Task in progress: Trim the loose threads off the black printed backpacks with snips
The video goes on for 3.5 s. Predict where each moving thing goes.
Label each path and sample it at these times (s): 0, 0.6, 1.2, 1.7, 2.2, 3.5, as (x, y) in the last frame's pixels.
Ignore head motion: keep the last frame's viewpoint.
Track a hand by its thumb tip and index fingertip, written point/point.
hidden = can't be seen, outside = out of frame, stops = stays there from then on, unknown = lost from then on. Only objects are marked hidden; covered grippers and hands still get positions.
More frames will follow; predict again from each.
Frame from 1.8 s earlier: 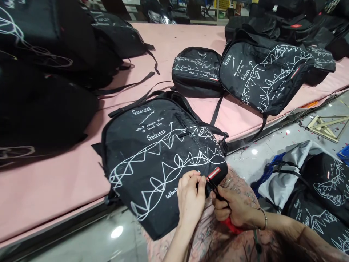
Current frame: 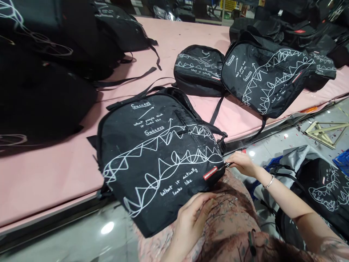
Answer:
black backpack with white scribble print: (159, 156) (159, 157) (157, 158) (154, 160) (154, 160) (151, 161)
black thread snips with red tie: (228, 164) (220, 167) (215, 176) (226, 160) (226, 157) (212, 168)
left hand: (210, 203)/(217, 198) (212, 203)/(218, 199) (210, 208)/(215, 206) (205, 182)/(202, 179) (203, 187)/(204, 186) (194, 188)/(194, 189)
right hand: (230, 166)/(224, 164) (223, 168)/(218, 168) (220, 173)/(214, 174) (228, 161)/(228, 160) (224, 161)/(224, 161) (213, 170)/(213, 170)

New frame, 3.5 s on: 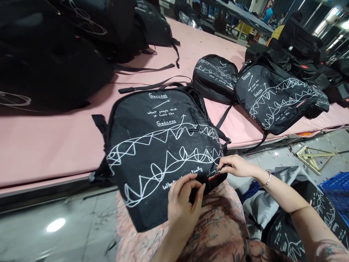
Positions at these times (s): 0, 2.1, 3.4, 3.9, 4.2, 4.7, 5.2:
black backpack with white scribble print: (166, 151) (202, 147) (200, 155) stops
black thread snips with red tie: (218, 170) (193, 181) (184, 187) (183, 184) (184, 183) (181, 184) (180, 178)
left hand: (200, 186)/(200, 187) (198, 200)/(200, 198) (155, 203)/(149, 197) (157, 205)/(150, 198) (153, 204)/(147, 198) (158, 205)/(151, 198) (157, 205)/(150, 198)
right hand: (219, 171)/(218, 172) (199, 176)/(183, 176) (181, 195)/(179, 189) (183, 192)/(181, 186) (184, 189)/(182, 184) (182, 193)/(179, 187) (177, 186)/(175, 179)

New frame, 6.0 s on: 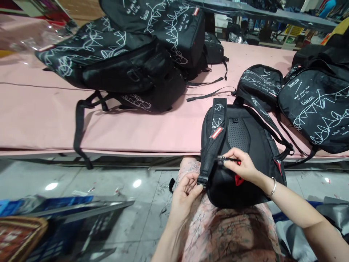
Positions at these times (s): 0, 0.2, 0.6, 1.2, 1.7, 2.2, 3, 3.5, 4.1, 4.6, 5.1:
black thread snips with red tie: (227, 159) (217, 160) (204, 153) (213, 150) (209, 165) (209, 167) (215, 164) (212, 165) (215, 158) (215, 146) (215, 157)
left hand: (204, 185)/(200, 179) (206, 183)/(203, 176) (179, 171)/(178, 161) (194, 174)/(197, 169) (196, 176)/(199, 171) (197, 175)/(200, 171) (201, 175)/(203, 171) (199, 175)/(202, 171) (197, 177)/(199, 171) (174, 215)/(177, 194) (162, 201)/(163, 181)
right hand: (223, 162)/(223, 161) (211, 164)/(215, 164) (199, 159)/(199, 155) (209, 153)/(209, 151) (212, 165)/(210, 164) (213, 168)/(209, 166) (214, 168)/(215, 165) (216, 166)/(212, 165) (213, 163)/(212, 160) (205, 154)/(213, 156) (209, 161)/(214, 157)

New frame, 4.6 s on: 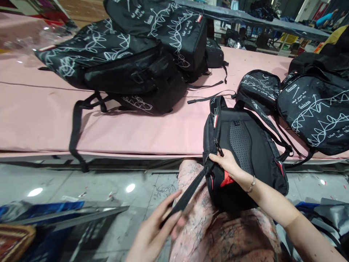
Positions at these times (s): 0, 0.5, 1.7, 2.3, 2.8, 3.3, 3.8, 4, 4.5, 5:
black thread snips with red tie: (219, 148) (218, 159) (225, 181) (234, 180) (228, 177) (227, 180) (236, 167) (228, 169) (212, 168) (215, 172)
left hand: (180, 217)/(181, 196) (170, 201)/(169, 182) (215, 191)/(210, 170) unknown
right hand: (209, 156)/(217, 158) (213, 163)/(217, 159) (225, 182)/(222, 181) (221, 183)/(223, 184) (235, 178)/(231, 175) (232, 181)/(228, 179) (236, 170)/(233, 167) (229, 172)/(225, 168) (205, 172)/(205, 170) (205, 176)/(209, 177)

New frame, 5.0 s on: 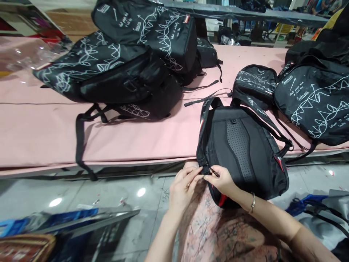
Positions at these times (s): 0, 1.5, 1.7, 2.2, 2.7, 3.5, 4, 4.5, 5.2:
black backpack with white scribble print: (242, 153) (242, 152) (242, 152) (243, 153) (243, 153) (243, 152) (243, 152) (244, 153) (235, 152)
black thread snips with red tie: (213, 172) (223, 175) (223, 176) (223, 174) (224, 173) (223, 174) (222, 171) (228, 169) (232, 169)
left hand: (200, 176)/(203, 169) (208, 175)/(208, 171) (208, 175)/(209, 171) (210, 176)/(209, 172) (211, 177)/(210, 173) (209, 170)/(206, 171) (212, 171)/(208, 170) (212, 171)/(210, 171) unknown
right hand: (203, 177)/(208, 177) (224, 177)/(222, 177) (222, 177)/(220, 178) (222, 176)/(219, 177) (222, 174)/(220, 176) (226, 179)/(224, 172) (225, 176)/(223, 169) (228, 171)/(225, 169) (233, 173)/(231, 171)

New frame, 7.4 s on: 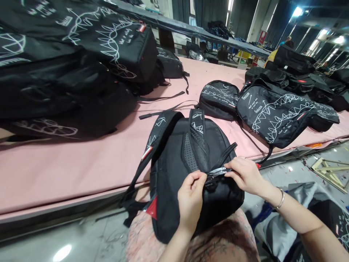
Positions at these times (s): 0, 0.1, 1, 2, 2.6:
black thread snips with red tie: (221, 171) (220, 172) (222, 182) (224, 168) (223, 183)
left hand: (205, 176)/(205, 177) (206, 176)/(205, 177) (203, 170)/(203, 168) (212, 171)/(210, 171) (210, 159)/(206, 167)
right hand: (227, 173)/(227, 171) (223, 174)/(225, 172) (214, 185)/(212, 176) (225, 172)/(227, 168) (219, 181)/(218, 177)

